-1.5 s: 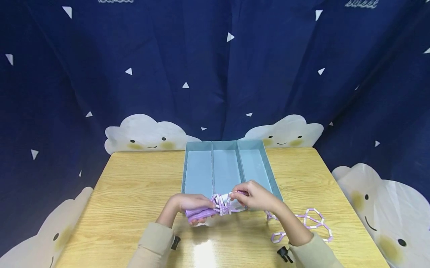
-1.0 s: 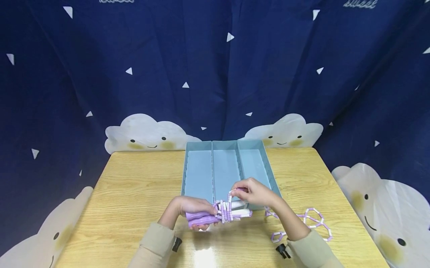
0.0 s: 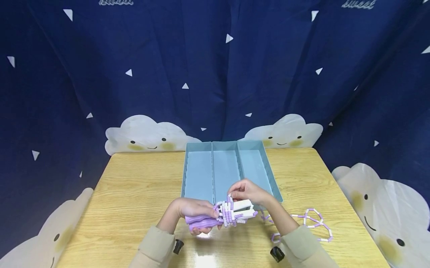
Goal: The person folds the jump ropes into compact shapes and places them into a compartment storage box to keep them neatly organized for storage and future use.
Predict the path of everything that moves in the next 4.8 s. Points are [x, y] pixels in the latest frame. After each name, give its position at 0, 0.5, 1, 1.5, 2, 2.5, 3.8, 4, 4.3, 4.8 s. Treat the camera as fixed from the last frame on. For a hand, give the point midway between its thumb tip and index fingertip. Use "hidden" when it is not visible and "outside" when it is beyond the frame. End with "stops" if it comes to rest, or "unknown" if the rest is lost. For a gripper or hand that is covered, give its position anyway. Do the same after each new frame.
purple and white beaded jump rope: [226, 213] [224, 204] [222, 195] [219, 187] [217, 180] [214, 177] [213, 179] [216, 185] [218, 196] [221, 211]
left hand: [220, 222] [219, 215] [219, 206] [217, 198] [216, 192] [214, 188] [214, 189] [215, 195] [215, 205] [216, 217]
right hand: [230, 197] [229, 193] [231, 194] [229, 196] [228, 193] [228, 193] [226, 199] [227, 200] [228, 204] [231, 210]

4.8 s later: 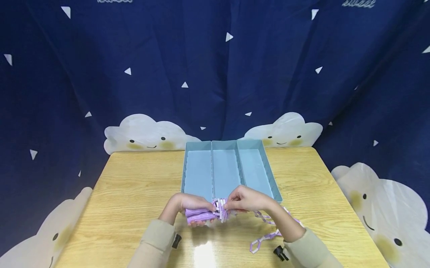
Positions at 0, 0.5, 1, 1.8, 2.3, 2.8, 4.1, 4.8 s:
purple and white beaded jump rope: [220, 210] [224, 214] [226, 216] [228, 219] [228, 212] [225, 192] [214, 170] [210, 169]
right hand: [231, 210] [226, 207] [226, 204] [226, 203] [227, 196] [231, 191] [225, 189] [225, 191]

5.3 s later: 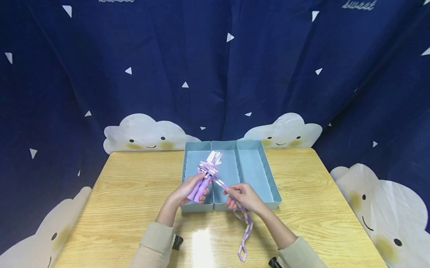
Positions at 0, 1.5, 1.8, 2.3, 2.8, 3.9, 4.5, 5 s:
purple and white beaded jump rope: [208, 169] [217, 188] [220, 197] [225, 209] [226, 213] [227, 208] [224, 199] [221, 191]
left hand: [209, 179] [216, 198] [216, 207] [218, 216] [219, 220] [219, 216] [217, 212] [215, 207]

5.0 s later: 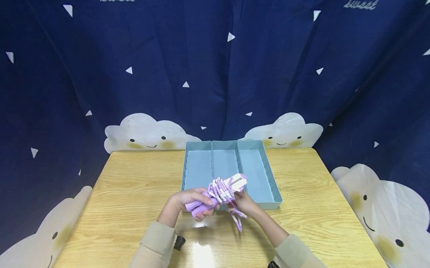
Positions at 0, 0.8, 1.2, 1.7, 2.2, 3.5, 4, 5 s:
purple and white beaded jump rope: [221, 191] [214, 183] [213, 182] [212, 180] [212, 181] [215, 193] [217, 198] [218, 207]
left hand: [216, 206] [210, 198] [210, 197] [209, 195] [210, 195] [210, 207] [209, 211] [207, 218]

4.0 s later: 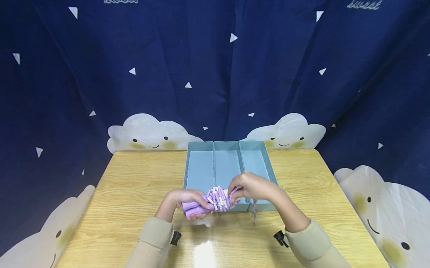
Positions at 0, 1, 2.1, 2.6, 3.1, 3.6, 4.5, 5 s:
purple and white beaded jump rope: [218, 199] [219, 207] [221, 207] [222, 205] [221, 199] [220, 191] [212, 180] [211, 179]
left hand: [211, 211] [209, 218] [208, 218] [209, 218] [213, 213] [213, 206] [209, 195] [208, 195]
right hand: [232, 199] [231, 202] [230, 198] [228, 190] [228, 184] [230, 185] [233, 192] [230, 188]

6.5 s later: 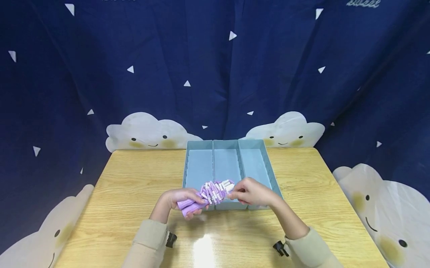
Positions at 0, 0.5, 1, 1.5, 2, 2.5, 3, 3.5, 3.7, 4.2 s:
purple and white beaded jump rope: [213, 193] [216, 203] [217, 205] [216, 205] [215, 205] [213, 202] [213, 199] [211, 193] stops
left hand: [206, 206] [206, 215] [205, 217] [205, 218] [204, 218] [202, 216] [204, 213] [203, 208] stops
right hand: [237, 200] [235, 202] [228, 198] [228, 194] [226, 190] [229, 185] [230, 184] [231, 181] [232, 183] [234, 183]

